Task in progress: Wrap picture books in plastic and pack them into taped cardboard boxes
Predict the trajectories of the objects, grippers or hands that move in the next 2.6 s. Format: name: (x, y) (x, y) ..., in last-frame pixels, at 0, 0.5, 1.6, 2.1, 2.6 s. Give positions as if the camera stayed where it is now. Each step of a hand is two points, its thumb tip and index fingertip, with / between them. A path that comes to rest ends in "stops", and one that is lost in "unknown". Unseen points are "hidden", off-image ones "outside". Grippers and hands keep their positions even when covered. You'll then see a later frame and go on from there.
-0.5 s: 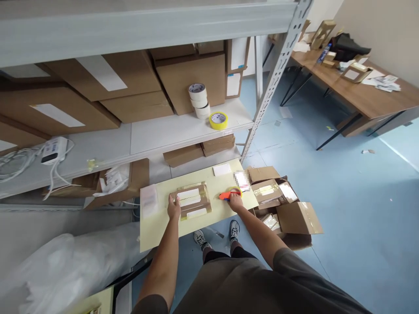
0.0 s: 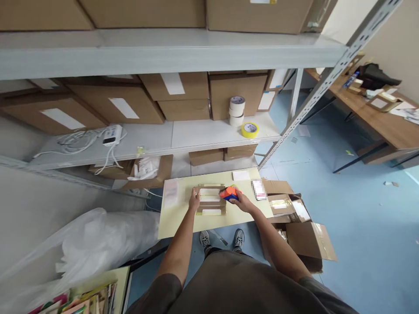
orange and blue tape dispenser: (229, 193) hidden (215, 196) stops
left hand: (199, 192)/(193, 188) (198, 197)/(195, 189) (188, 190)/(192, 193) (187, 195)/(189, 195) (194, 197)/(194, 196)

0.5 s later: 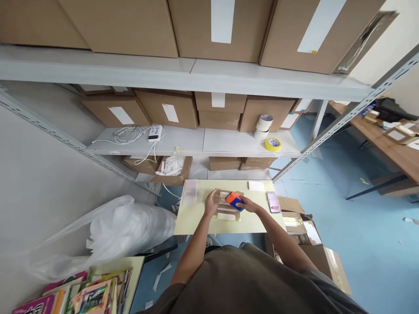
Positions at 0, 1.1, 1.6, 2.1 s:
left hand: (219, 197)/(216, 189) (211, 189)/(213, 193) (207, 194)/(208, 195) (212, 197)/(212, 197)

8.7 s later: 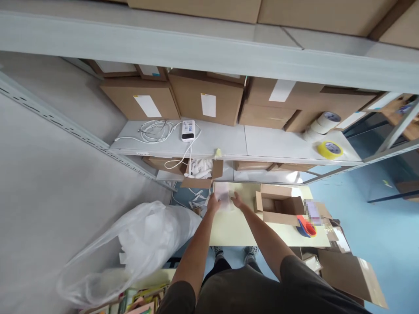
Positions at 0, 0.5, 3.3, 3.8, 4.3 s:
small cardboard box: (280, 206) (280, 206) (271, 201) (272, 199) (270, 204)

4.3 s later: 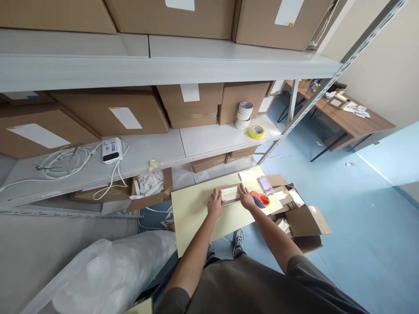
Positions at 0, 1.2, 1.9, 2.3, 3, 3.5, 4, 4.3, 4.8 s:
orange and blue tape dispenser: (260, 200) (257, 197) (234, 190) (237, 192) (241, 192) (241, 190) (240, 189) (236, 190) (235, 191)
left hand: (224, 201)/(221, 191) (224, 202)/(215, 189) (225, 201)/(220, 189) (222, 195)/(221, 189) (233, 184)/(232, 187) (231, 184)/(229, 186) (209, 191)/(209, 193) (209, 197)/(208, 200) (213, 198)/(213, 199)
right hand: (242, 195)/(237, 186) (255, 203)/(255, 199) (235, 191)/(235, 189) (239, 192)/(238, 191) (243, 194)/(242, 193) (243, 191)/(241, 191) (240, 191)/(243, 189) (236, 193)/(239, 191) (234, 194)/(238, 192)

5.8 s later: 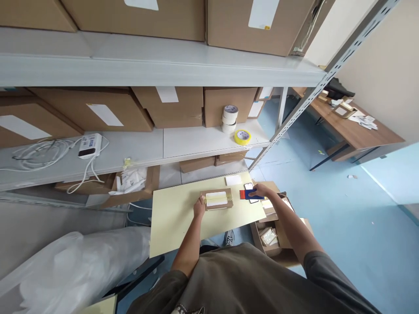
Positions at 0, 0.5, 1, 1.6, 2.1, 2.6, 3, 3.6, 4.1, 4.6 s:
small cardboard box: (217, 199) (196, 205) (207, 201) (214, 198) (196, 201) (217, 200) (218, 199) (194, 201) (203, 199) (202, 199)
orange and blue tape dispenser: (250, 194) (202, 198) (221, 198) (243, 197) (200, 199) (219, 198) (252, 194) (203, 195) (211, 196) (220, 199)
left hand: (202, 196)/(205, 199) (183, 195)/(187, 197) (198, 194)/(200, 194) (204, 192)/(205, 193) (185, 197)/(185, 195) (204, 198)/(202, 196) (205, 197)/(205, 196) (181, 194)/(181, 194) (194, 192)/(194, 196) (195, 191)/(195, 196)
right hand: (248, 197)/(253, 195) (199, 199)/(209, 198) unknown

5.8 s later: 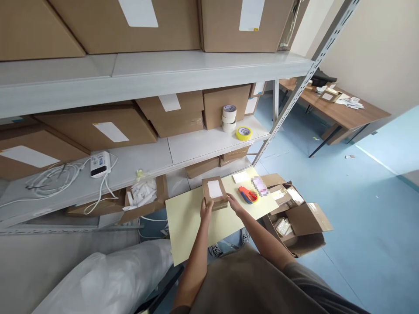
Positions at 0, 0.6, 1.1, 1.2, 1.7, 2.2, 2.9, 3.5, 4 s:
white label sheet: (240, 177) (240, 177) (239, 176) (239, 176) (239, 176) (245, 173) (249, 174) (249, 170) (243, 178)
left hand: (212, 201)/(206, 198) (219, 190)/(215, 185) (235, 177)/(233, 178) (235, 177)/(234, 179) unknown
right hand: (225, 197)/(224, 195) (241, 185)/(241, 178) (243, 181)/(242, 176) (243, 182)/(241, 177) (243, 176)/(244, 174) (251, 169)/(252, 173) (256, 169)/(257, 172) (259, 167)/(260, 171) (249, 173)/(250, 174)

